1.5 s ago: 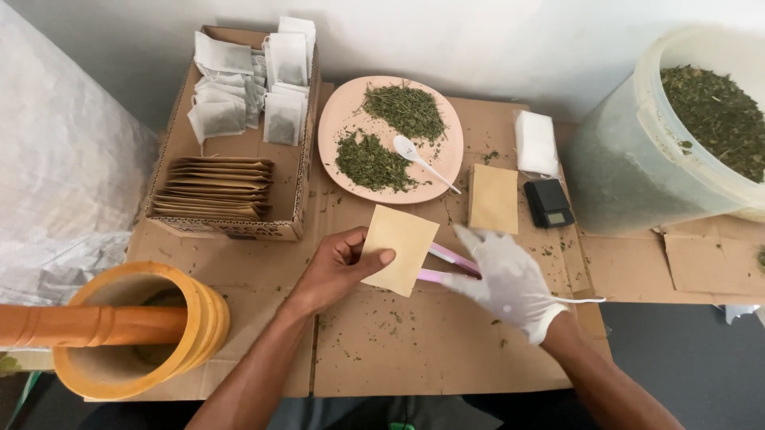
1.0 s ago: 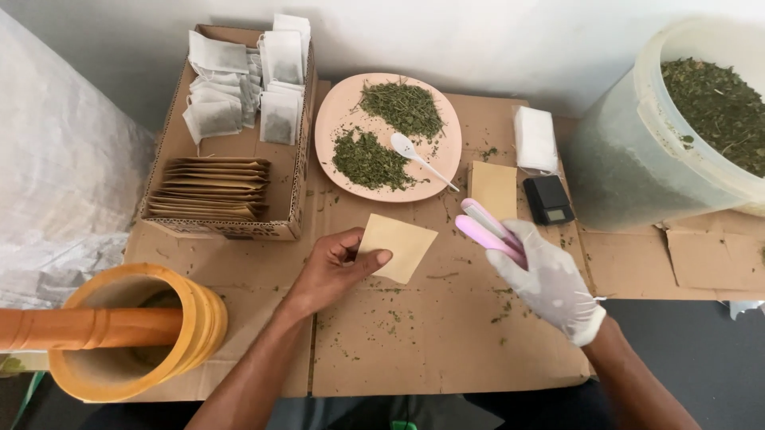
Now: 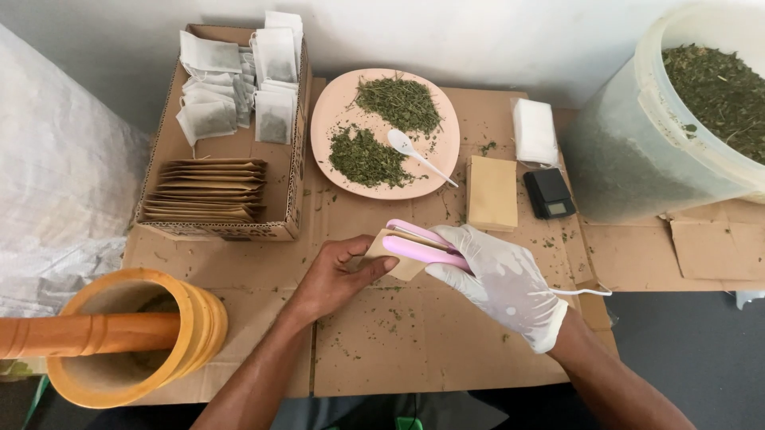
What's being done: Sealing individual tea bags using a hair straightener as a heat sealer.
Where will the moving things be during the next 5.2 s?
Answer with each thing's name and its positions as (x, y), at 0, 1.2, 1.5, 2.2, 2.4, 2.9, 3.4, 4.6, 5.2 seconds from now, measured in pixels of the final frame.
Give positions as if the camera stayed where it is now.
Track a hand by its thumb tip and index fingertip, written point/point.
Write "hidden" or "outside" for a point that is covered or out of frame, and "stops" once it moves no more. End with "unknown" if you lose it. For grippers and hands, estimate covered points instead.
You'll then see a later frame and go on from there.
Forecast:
pink hair straightener: (433, 248) (431, 239) (430, 243) (432, 240) (435, 235) (433, 233) (428, 208) (409, 201) (407, 203)
kraft paper envelope: (399, 254) (396, 246) (400, 244) (396, 248) (395, 249) (395, 245) (396, 215) (376, 208) (375, 210)
left hand: (394, 266)/(401, 252) (380, 242)/(390, 224) (375, 240)/(387, 228) (373, 244)/(387, 234) (374, 242)/(390, 231) (373, 239)/(390, 227) (368, 209)/(383, 201) (352, 198)/(363, 189) (349, 198)/(362, 189)
right hand: (434, 269)/(436, 233) (428, 250)/(432, 224) (431, 243)/(417, 250) (429, 242)/(419, 233) (430, 245)/(433, 220) (430, 243)/(435, 218) (421, 214)/(419, 198) (406, 210)/(411, 187) (405, 211)/(410, 189)

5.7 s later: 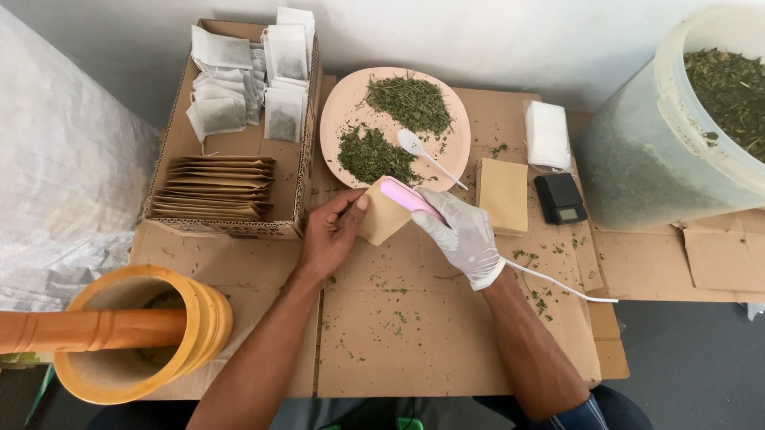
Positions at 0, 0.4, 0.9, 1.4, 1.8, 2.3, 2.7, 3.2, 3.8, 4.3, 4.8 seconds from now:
pink hair straightener: (418, 205) (419, 205) (418, 211) (478, 249) (458, 259) (462, 272) stops
kraft paper envelope: (386, 213) (386, 214) (381, 215) (384, 209) (383, 211) (390, 209) (400, 211) (464, 245) (420, 220) (229, 107) (228, 144)
left hand: (361, 199)/(373, 190) (362, 199)/(373, 191) (358, 199)/(368, 190) (347, 198)/(361, 189) (350, 198)/(362, 192) (357, 199)/(370, 193) (367, 200)/(380, 194) (403, 241)/(460, 215) (362, 184)/(403, 195) (193, 76)/(205, 79) (191, 126)/(209, 133)
right hand: (414, 213)/(420, 191) (415, 214)/(421, 190) (413, 222)/(418, 186) (462, 264)/(470, 233) (449, 279)/(458, 238) (428, 240)/(427, 230) (417, 232)/(423, 230) (452, 235)/(454, 235) (447, 228)/(450, 211) (511, 211)/(507, 193) (501, 219)/(497, 203)

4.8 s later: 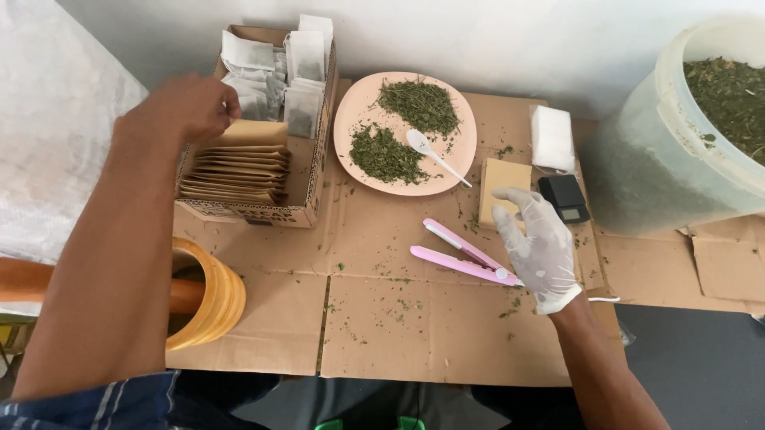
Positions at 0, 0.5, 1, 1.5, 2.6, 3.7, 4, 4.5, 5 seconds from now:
kraft paper envelope: (249, 135) (249, 140) (259, 147) (241, 142) stops
white filled tea bag: (251, 107) (251, 107) (251, 107) (251, 107) (274, 73) (417, 174) (412, 173) (406, 202) (424, 219)
left hand: (216, 117)/(232, 126) (272, 109)/(268, 109) (281, 130)/(275, 134) (222, 94)/(243, 91) (251, 62)/(250, 76) (410, 110)/(409, 102) (427, 217)/(420, 152) (400, 186)/(402, 178) (388, 185)/(398, 186)
right hand: (498, 209)/(496, 196) (492, 215)/(489, 202) (424, 259)/(417, 243) (425, 271)/(415, 253) (429, 257)/(419, 241) (425, 166)/(425, 134) (429, 159)/(422, 150) (428, 199)/(440, 170) (430, 211)/(433, 216)

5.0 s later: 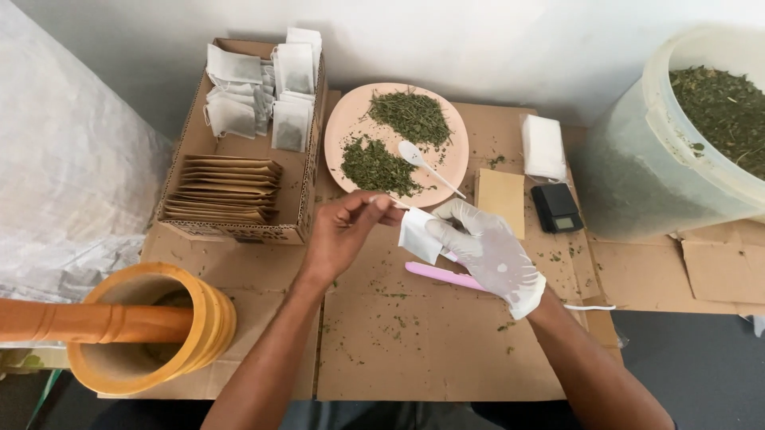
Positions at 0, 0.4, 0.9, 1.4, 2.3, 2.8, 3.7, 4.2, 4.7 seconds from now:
pink hair straightener: (457, 275) (457, 275) (457, 275) (457, 268) (442, 248) (437, 252) stops
white filled tea bag: (421, 235) (429, 229) (411, 244) (384, 230) (400, 250) (408, 258) stops
left hand: (384, 202)/(394, 202) (407, 256)/(412, 216) (408, 249)/(396, 195) (382, 236)/(372, 184) (398, 257)/(396, 208) (410, 265)/(410, 215) (404, 266)/(402, 210) stops
right hand: (427, 227)/(429, 231) (435, 214)/(435, 216) (417, 227)/(414, 228) (456, 300)/(469, 250) (432, 270)/(433, 229) (428, 269)/(430, 241) stops

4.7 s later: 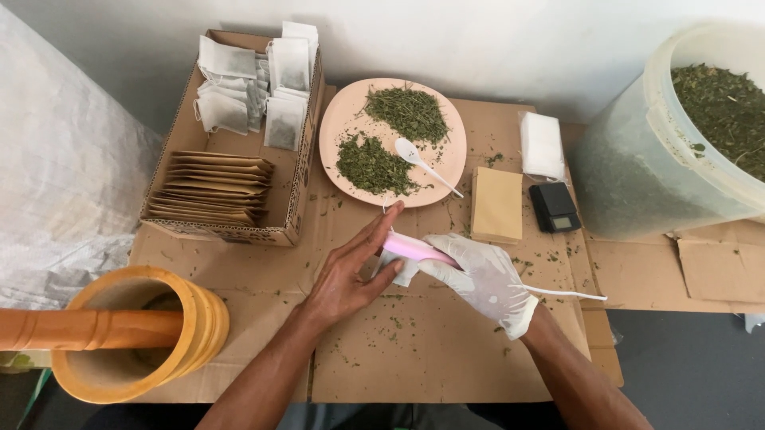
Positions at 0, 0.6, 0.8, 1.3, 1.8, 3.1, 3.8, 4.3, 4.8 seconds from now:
right hand: (422, 264)/(427, 238) (423, 265)/(425, 240) (422, 265)/(427, 239) (421, 265)/(425, 240) (421, 265)/(426, 241) (421, 264)/(424, 245) (420, 263)/(422, 247) (420, 264)/(418, 252) (421, 259)/(415, 260)

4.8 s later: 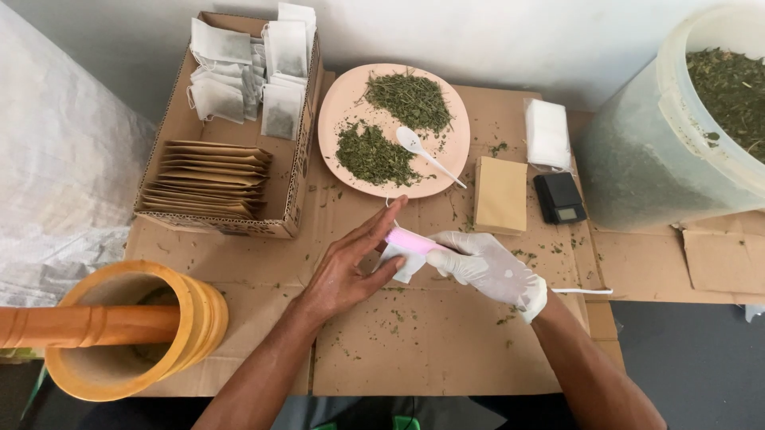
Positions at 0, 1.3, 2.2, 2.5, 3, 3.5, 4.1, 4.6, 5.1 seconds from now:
pink hair straightener: (429, 247) (427, 242) (427, 241) (426, 240) (426, 240) (467, 230) (454, 263) (461, 269) (461, 269)
white filled tea bag: (404, 258) (400, 254) (400, 254) (399, 254) (398, 253) (389, 240) stops
left hand: (402, 262)/(400, 200) (398, 254)/(389, 196) (395, 255)/(389, 195) (397, 254)/(389, 194) (396, 253)/(387, 193) (382, 247)/(368, 183) (376, 241)/(357, 177) stops
right hand: (424, 252)/(417, 253) (423, 255)/(428, 226) (422, 255)/(427, 226) (421, 251)/(425, 227) (424, 252)/(428, 228) (450, 246)/(462, 209) (434, 277)/(452, 242) (501, 233)/(499, 204) (521, 217)/(521, 197)

